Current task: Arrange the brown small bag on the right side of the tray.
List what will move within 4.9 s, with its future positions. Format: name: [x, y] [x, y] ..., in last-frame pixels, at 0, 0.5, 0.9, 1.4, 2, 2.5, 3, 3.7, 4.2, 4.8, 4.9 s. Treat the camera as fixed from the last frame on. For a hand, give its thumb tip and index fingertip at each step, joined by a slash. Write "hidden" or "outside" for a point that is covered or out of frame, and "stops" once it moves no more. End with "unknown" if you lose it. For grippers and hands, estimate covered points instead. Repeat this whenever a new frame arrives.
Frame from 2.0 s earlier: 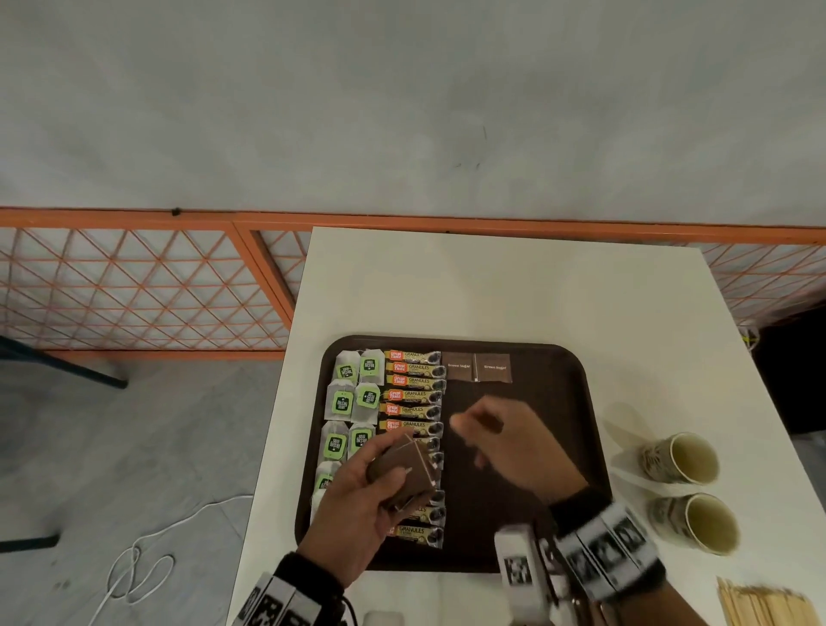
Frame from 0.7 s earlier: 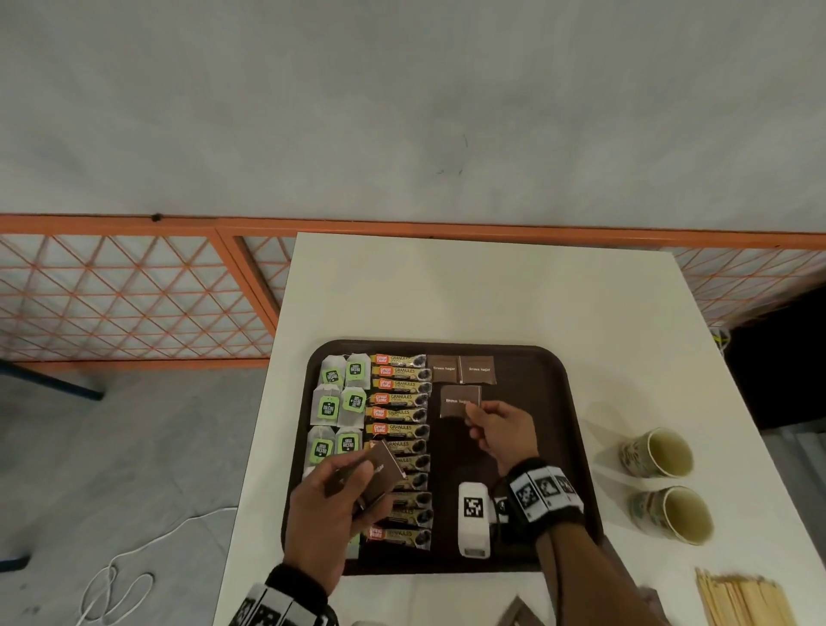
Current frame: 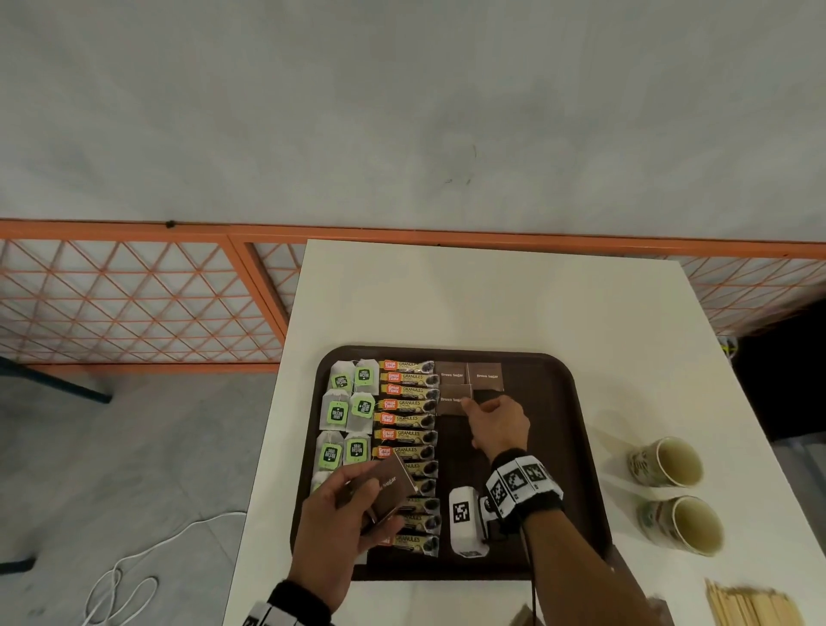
stack of brown sugar packets: [388, 487] [416, 479] [386, 513] [388, 508] [453, 517] hidden hidden hidden hidden hidden hidden
brown sugar packet: hidden [455, 453] [490, 400] stops
brown sugar packet: hidden hidden hidden hidden hidden [455, 495] [453, 527] [455, 425] stops
left hand: [379, 487]/[383, 467] [432, 473]/[429, 456] [404, 507]/[403, 490] [391, 522]/[396, 474] [446, 517]/[439, 496] [432, 506]/[430, 488] [436, 506]/[431, 504] [390, 541]/[381, 549] [378, 562]/[370, 568] outside outside
right hand: [465, 397]/[478, 409] [469, 446]/[466, 451] [497, 401]/[505, 399] [501, 395]/[517, 404] [454, 480]/[455, 493] [470, 497]/[465, 491] [455, 497]/[443, 500] [465, 424]/[469, 425] [490, 426]/[498, 437] outside outside/[613, 604]

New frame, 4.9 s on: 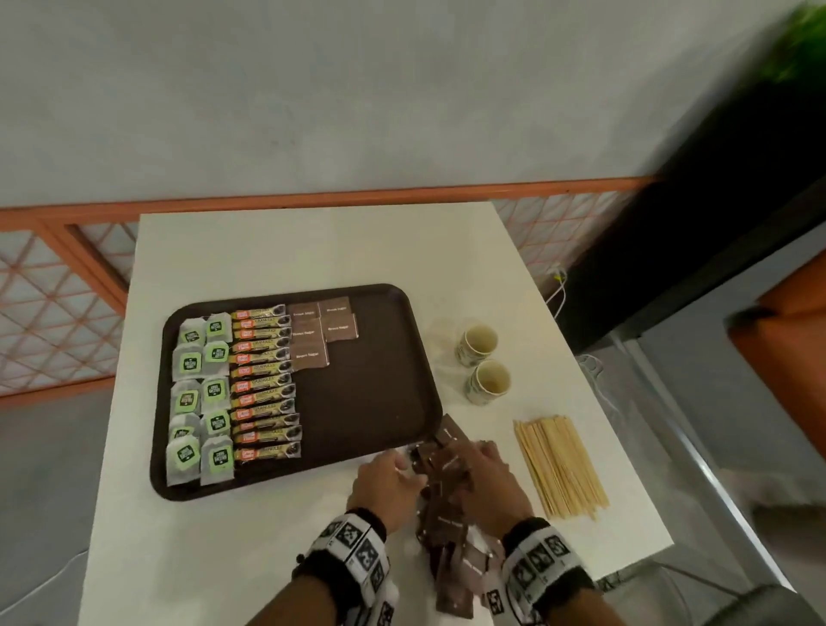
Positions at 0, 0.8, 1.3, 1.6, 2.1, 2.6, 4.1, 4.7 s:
stack of brown sugar packets: hidden [419, 451] [383, 473] [374, 483] [294, 445] [291, 443] [265, 408] [275, 424]
pile of brown sugar packets: [452, 516] [462, 523] [454, 517] [444, 479] stops
left hand: [426, 474]/[413, 472] [420, 458]/[414, 454] [381, 469]/[391, 459] [364, 486]/[385, 442] [292, 444]/[301, 431] [284, 434]/[294, 432] [252, 397]/[271, 390] [279, 404]/[287, 407]
right hand: [454, 492]/[441, 447] [458, 505]/[439, 444] [455, 480]/[449, 470] [454, 445]/[456, 438] [321, 432]/[322, 434] [305, 406]/[292, 394] [346, 338]/[355, 341] [297, 379]/[296, 385]

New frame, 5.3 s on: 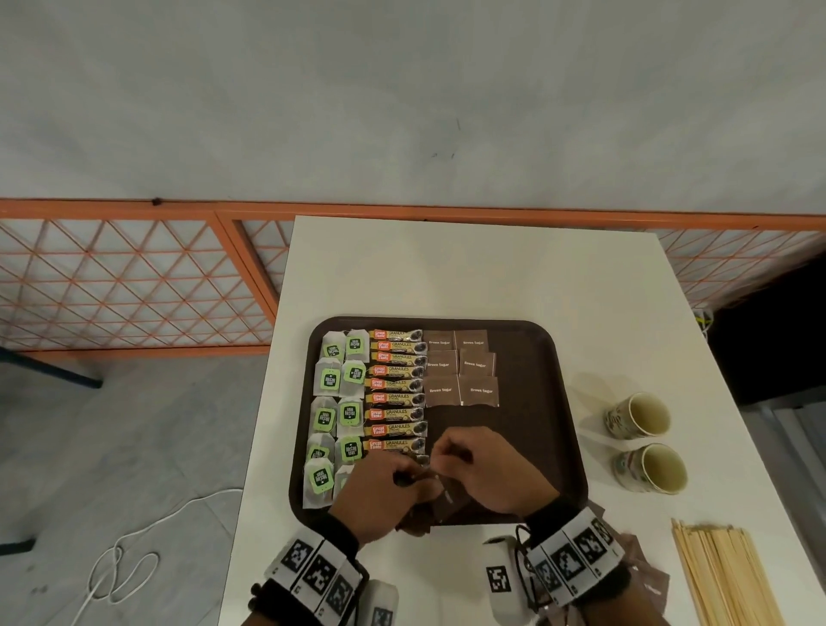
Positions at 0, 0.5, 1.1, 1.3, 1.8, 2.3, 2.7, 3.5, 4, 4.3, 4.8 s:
stack of brown sugar packets: [417, 503] [402, 496] [396, 496] [396, 479] [435, 472] [446, 510] [422, 501] [463, 460] [432, 484] [418, 518] hidden
brown sugar packet: [445, 490] [445, 420] stops
brown sugar packet: hidden hidden hidden hidden [446, 451] [487, 419] [478, 417] stops
brown sugar packet: hidden hidden hidden hidden hidden hidden hidden hidden [445, 472] [429, 491] [448, 444]
left hand: [434, 480]/[435, 481] [407, 470]/[413, 473] [395, 486]/[408, 476] [396, 490]/[407, 448] [442, 468]/[438, 440] [444, 492]/[441, 478] [423, 502]/[428, 466] [448, 465]/[465, 422] [432, 483]/[439, 443] [413, 508]/[415, 493] [357, 530]/[368, 514]
right hand: [433, 457]/[434, 463] [462, 417]/[459, 420] [456, 412]/[462, 415] [459, 413]/[464, 417] [466, 453]/[466, 463] [498, 424]/[497, 425] [487, 419]/[495, 421] [503, 425]/[496, 431] [460, 466]/[463, 468] [444, 492]/[444, 495] [457, 445]/[462, 445]

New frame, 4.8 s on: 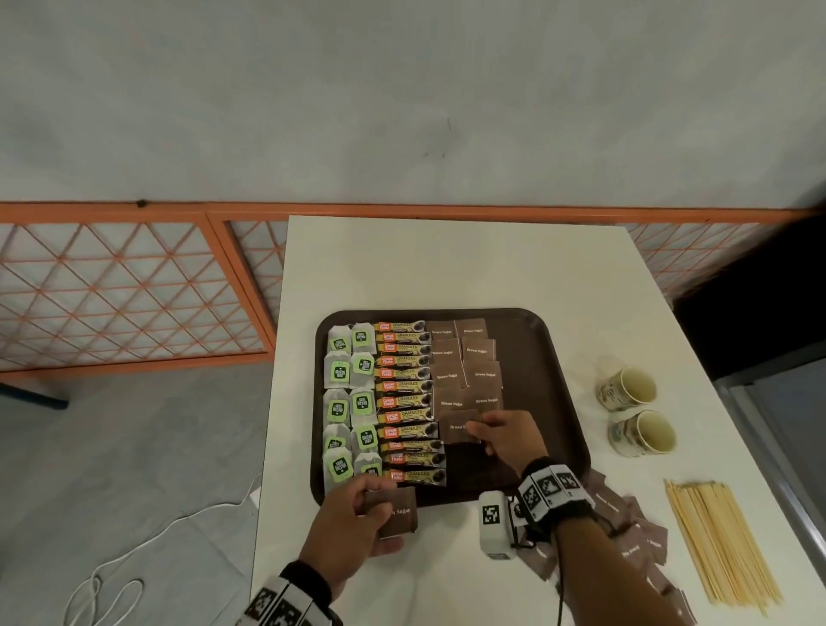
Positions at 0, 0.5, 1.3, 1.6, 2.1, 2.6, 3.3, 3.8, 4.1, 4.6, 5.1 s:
brown sugar packet: [392, 511] [407, 485] [499, 429] [494, 426] stops
stack of brown sugar packets: hidden hidden hidden hidden hidden hidden [671, 510] [686, 534] [688, 561] [567, 538] [473, 503]
pile of brown sugar packets: [619, 542] [619, 542] [619, 542] [619, 542] [619, 542] [658, 613] [651, 603] [638, 594] [642, 609] [622, 541] [622, 541]
left hand: [385, 511]/[394, 494] [393, 503]/[403, 463] [464, 494]/[463, 496] [452, 539]/[453, 548] [510, 548]/[506, 565] [616, 571]/[577, 504] [607, 571]/[585, 536] [595, 564]/[589, 531] [597, 532]/[601, 527] [552, 531]/[539, 521] [457, 486]/[449, 482]
right hand: [468, 426]/[472, 426] [482, 423]/[489, 431] [518, 434]/[515, 442] [509, 431]/[509, 440] [612, 496]/[622, 511] [635, 568]/[617, 526] [658, 520]/[676, 522] [672, 538]/[680, 543] [685, 560]/[688, 570] [577, 535]/[559, 531] [480, 475]/[475, 474]

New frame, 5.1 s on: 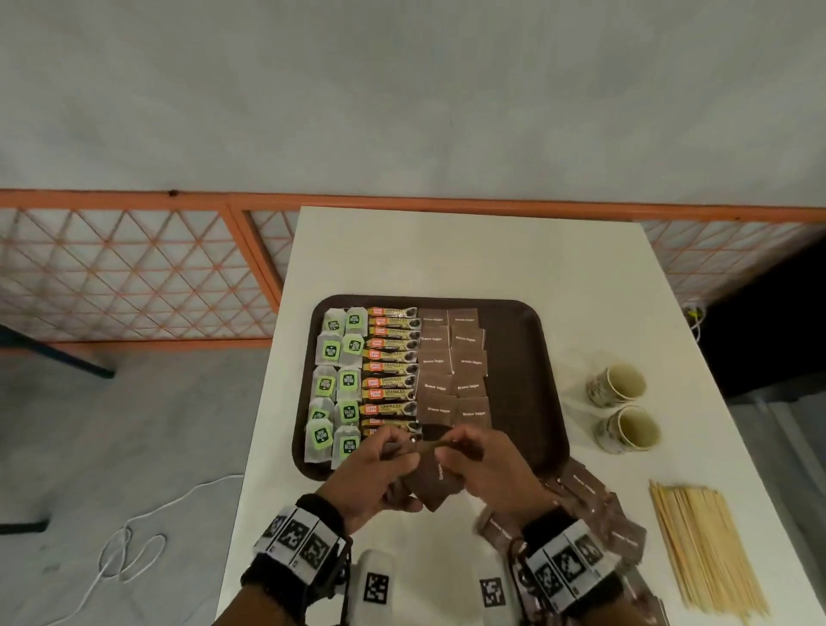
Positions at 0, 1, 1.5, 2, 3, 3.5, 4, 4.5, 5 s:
stack of brown sugar packets: [432, 475] [374, 502] [400, 474] [435, 500] [391, 486] [358, 485] [370, 475] [429, 477] [438, 530]
left hand: [418, 459]/[411, 454] [383, 494]/[379, 478] [395, 471]/[398, 455] [443, 506]/[435, 484] [412, 499]/[406, 485] [380, 495]/[372, 483] [365, 465]/[387, 448] [428, 475]/[448, 452] [443, 514]/[448, 516]
right hand: [442, 450]/[438, 449] [451, 434]/[457, 436] [417, 474]/[417, 473] [455, 487]/[452, 486] [491, 430]/[502, 438] [479, 344]/[476, 351] [486, 351]/[482, 349] [444, 466]/[446, 467] [449, 513]/[451, 521]

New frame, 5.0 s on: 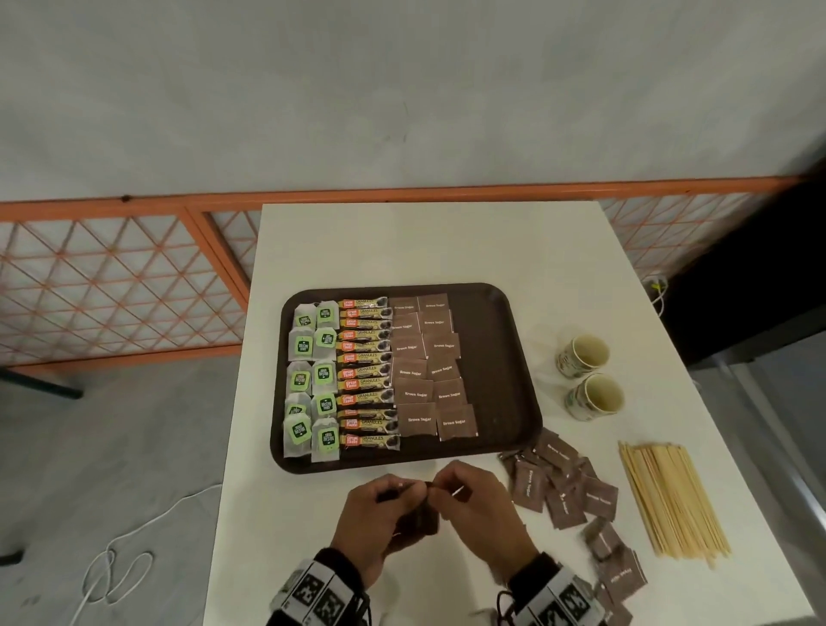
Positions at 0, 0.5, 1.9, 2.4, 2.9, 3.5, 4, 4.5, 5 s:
brown sugar packet: hidden [380, 510] [460, 446] [455, 431] stops
brown sugar packet: hidden hidden [483, 504] [483, 504] [483, 504] [483, 504] [483, 508] [484, 512] [470, 525]
pile of brown sugar packets: [570, 501] [570, 501] [570, 501] [570, 501] [570, 501] [570, 501] [561, 536] [568, 525] [568, 529]
left hand: [423, 491]/[429, 493] [383, 493]/[393, 487] [429, 488]/[429, 482] [409, 497]/[412, 498] [390, 502]/[387, 505] [432, 510]/[437, 518] [489, 505]/[501, 491] [466, 513]/[469, 476] [452, 498]/[458, 502]
right hand: [429, 491]/[431, 497] [439, 428]/[435, 434] [474, 443]/[472, 447] [465, 424]/[480, 419] [460, 352]/[467, 351] [557, 477]/[548, 479] [577, 598]/[589, 538] [535, 611]/[537, 526] [542, 550]/[543, 521]

